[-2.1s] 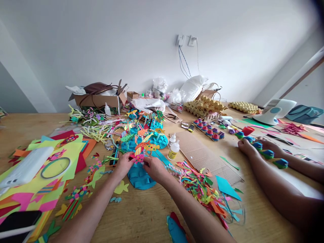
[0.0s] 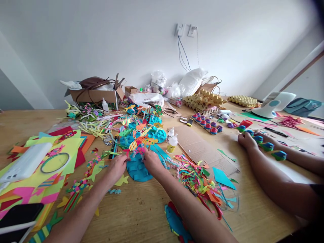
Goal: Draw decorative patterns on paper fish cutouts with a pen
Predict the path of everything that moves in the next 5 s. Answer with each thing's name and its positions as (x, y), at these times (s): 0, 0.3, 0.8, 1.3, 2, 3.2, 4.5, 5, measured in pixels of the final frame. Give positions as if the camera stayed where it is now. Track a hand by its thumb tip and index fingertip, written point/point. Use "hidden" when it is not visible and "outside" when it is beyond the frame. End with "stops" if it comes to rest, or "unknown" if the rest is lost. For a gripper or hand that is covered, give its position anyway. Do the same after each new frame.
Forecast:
left hand: (132, 160)/(131, 156) (128, 165)/(132, 166) (136, 166)/(142, 166) (142, 167)/(142, 164) (138, 166)/(143, 166) (117, 168)/(126, 168) (125, 196)/(137, 194) (113, 206)/(128, 200)
right hand: (146, 158)/(142, 150) (145, 158)/(142, 150) (145, 158)/(144, 155) (145, 158)/(144, 158) (145, 158)/(144, 158) (159, 172)/(156, 172) (206, 212)/(199, 203) unknown

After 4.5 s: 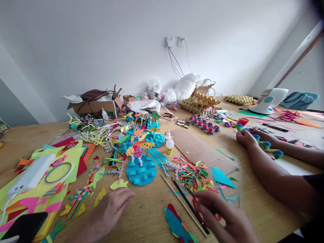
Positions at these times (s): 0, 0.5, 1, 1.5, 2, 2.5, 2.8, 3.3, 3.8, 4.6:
left hand: (125, 200)/(136, 198) (113, 212)/(128, 205) (95, 206)/(103, 201) (105, 227)/(109, 215) (142, 219)/(145, 216) (136, 218)/(131, 231) (130, 219)/(119, 233) (125, 218)/(118, 231) (129, 201)/(130, 197) (129, 199)/(136, 191)

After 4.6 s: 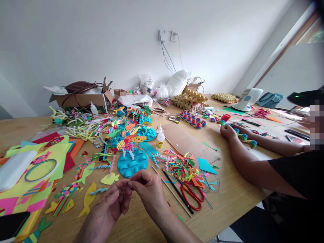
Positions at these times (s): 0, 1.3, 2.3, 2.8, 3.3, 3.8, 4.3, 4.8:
long blue paper fish: (168, 210) (168, 210) (168, 210) (168, 210) (168, 210) (169, 213) (165, 209) (136, 198)
red paper fish: (162, 197) (162, 197) (162, 197) (162, 197) (162, 197) (153, 195) (144, 193) (136, 191)
left hand: (120, 189)/(128, 181) (120, 192)/(129, 180) (115, 180)/(125, 173) (121, 187)/(127, 178) (135, 203)/(138, 199) (163, 215)/(172, 203) (158, 212)/(167, 206) (128, 201)/(137, 187)
right hand: (127, 184)/(129, 185) (130, 179)/(130, 184) (119, 183)/(121, 194) (124, 191)/(116, 207) (209, 238)/outside outside (172, 214)/(169, 209) (144, 204)/(140, 193)

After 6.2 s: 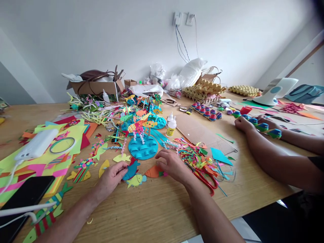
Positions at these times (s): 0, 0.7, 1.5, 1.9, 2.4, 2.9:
long blue paper fish: (131, 171) (135, 176) (144, 174) (147, 177) (154, 178) (163, 163)
red paper fish: (133, 161) (137, 167) (136, 176) (145, 170) (144, 171) (147, 177)
left hand: (129, 169)/(132, 171) (131, 174)/(134, 176) (134, 174)/(128, 182) (131, 173)/(136, 161) (153, 175)/(151, 164) (141, 175)/(139, 174)
right hand: (157, 163)/(154, 162) (142, 172)/(139, 172) (151, 166)/(147, 163) (153, 168)/(152, 170) (156, 165)/(156, 165) (166, 154)/(165, 152)

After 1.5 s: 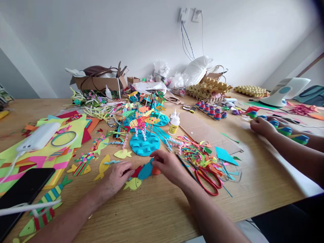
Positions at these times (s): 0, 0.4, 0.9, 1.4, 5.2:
long blue paper fish: (146, 170) (149, 172) (155, 173) (165, 158) hidden
red paper fish: (137, 172) (146, 165) (146, 166) (148, 173) (158, 178)
left hand: (135, 170)/(129, 178) (132, 169)/(137, 157) (154, 171)/(153, 160) (142, 171)/(141, 170) unknown
right hand: (153, 163)/(149, 160) (154, 164)/(154, 166) (159, 161)/(159, 162) (169, 150)/(168, 148) (197, 183)/(195, 187)

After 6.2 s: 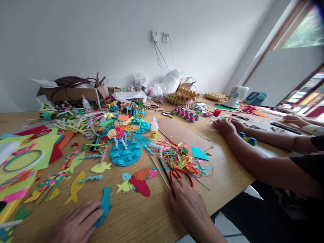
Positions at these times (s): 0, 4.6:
left hand: (90, 222)/(106, 211) (96, 125)/(95, 125)

